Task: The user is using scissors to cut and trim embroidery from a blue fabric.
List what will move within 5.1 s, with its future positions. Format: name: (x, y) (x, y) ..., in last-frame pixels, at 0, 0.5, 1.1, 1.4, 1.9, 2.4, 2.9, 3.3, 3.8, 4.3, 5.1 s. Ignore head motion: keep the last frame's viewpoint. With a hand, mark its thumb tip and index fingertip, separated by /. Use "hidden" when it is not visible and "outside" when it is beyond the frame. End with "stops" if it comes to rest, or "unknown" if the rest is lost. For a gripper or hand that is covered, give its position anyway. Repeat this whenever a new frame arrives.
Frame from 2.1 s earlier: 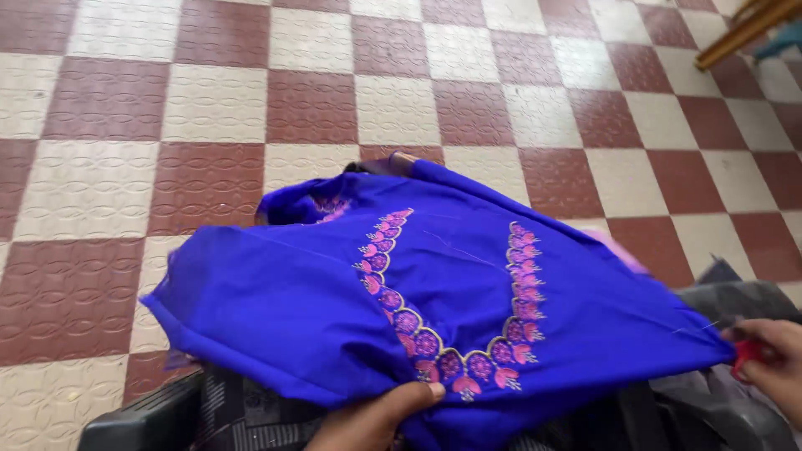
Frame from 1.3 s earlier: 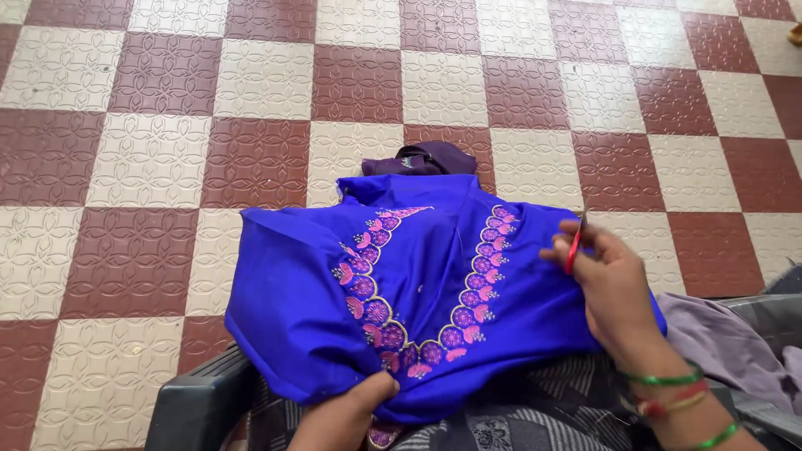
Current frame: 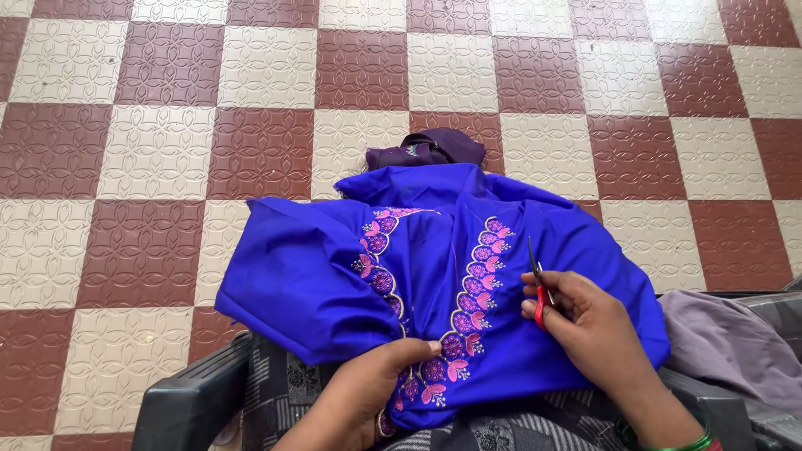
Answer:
red-handled scissors: (540, 286) (507, 339) (489, 348) (488, 345) (487, 341) (591, 331) (498, 360) (499, 361) (498, 351) (499, 362) (492, 353)
left hand: (433, 345)/(450, 354) (427, 323)/(453, 328) (427, 323)/(438, 312) (430, 329)/(447, 327) (444, 337)/(450, 319) (447, 335)/(435, 296) (449, 345)/(430, 313) (448, 347)/(432, 314) (450, 348)/(429, 310) stops
right hand: (533, 306)/(528, 279) (500, 359)/(495, 323) (502, 373)/(493, 332) (502, 369)/(493, 324) (500, 366)/(496, 322) (579, 342)/(580, 310) (506, 398)/(499, 349) (515, 393)/(500, 348) (517, 372)/(500, 336) (505, 393)/(500, 349) (507, 375)/(495, 337)

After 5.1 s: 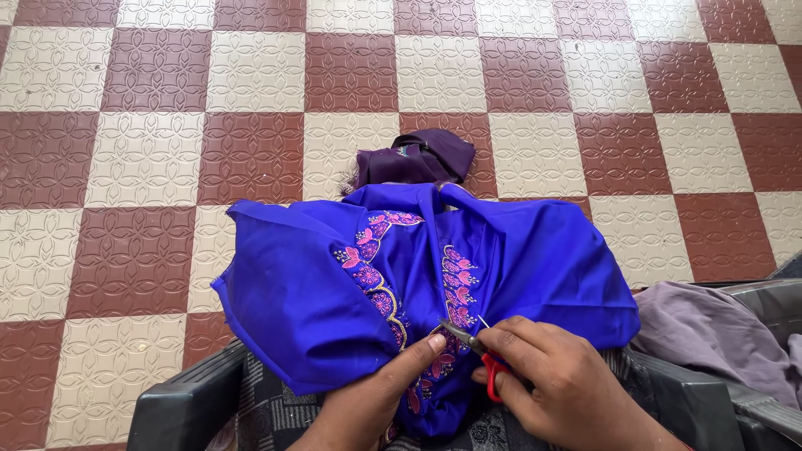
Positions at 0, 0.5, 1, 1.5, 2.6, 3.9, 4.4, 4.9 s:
red-handled scissors: (481, 352) (488, 354) (506, 337) (513, 327) (496, 346) (490, 354) (495, 364) (499, 339)
right hand: (496, 374)/(483, 336) (490, 383)/(491, 342) (512, 366)/(507, 321) (517, 353)/(510, 318) (516, 376)/(505, 330) (507, 379)/(497, 336) (505, 400)/(499, 355) (511, 370)/(500, 333)

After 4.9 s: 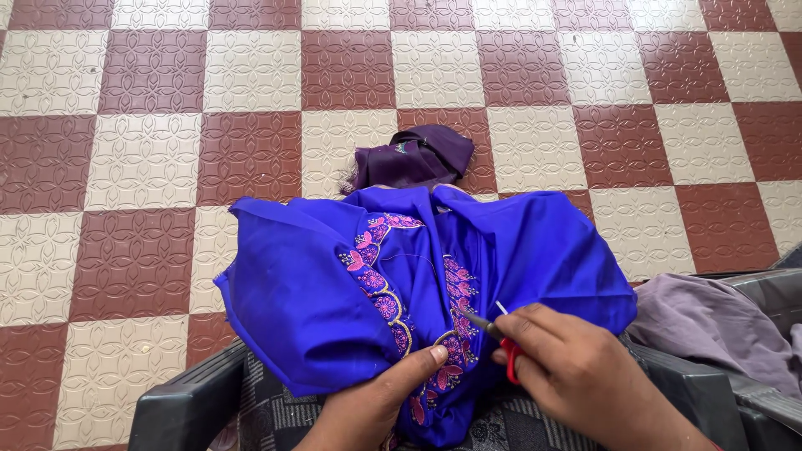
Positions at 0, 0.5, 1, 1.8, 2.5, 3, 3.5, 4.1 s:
red-handled scissors: (497, 336) (492, 347) (495, 356) (494, 360) (501, 352) (507, 344) (545, 302) (508, 373)
left hand: (440, 350)/(422, 303) (437, 349)/(416, 311) (434, 356)/(429, 329) (434, 350)/(412, 309) (428, 348)/(422, 314) (415, 355)/(444, 342) (413, 368)/(441, 353) (443, 349)/(444, 320)
right hand: (510, 367)/(498, 330) (506, 373)/(494, 335) (513, 384)/(496, 348) (513, 389)/(497, 353) (518, 378)/(500, 340) (520, 359)/(515, 319) (547, 333)/(547, 293) (501, 416)/(516, 372)

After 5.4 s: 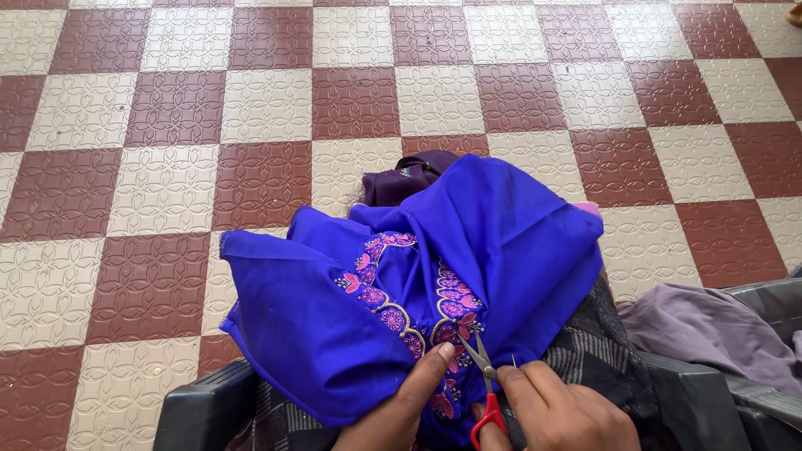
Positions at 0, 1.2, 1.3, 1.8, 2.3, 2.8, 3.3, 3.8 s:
red-handled scissors: (490, 381) (487, 374) (490, 372) (608, 337) (496, 381) (500, 379) (498, 384) (508, 379)
right hand: (498, 414)/(504, 361) (497, 404)/(507, 358) (499, 402)/(510, 359) (571, 343)/(599, 318) (497, 417)/(504, 376) (507, 417)/(507, 378) (508, 420)/(504, 378) (513, 413)/(514, 375)

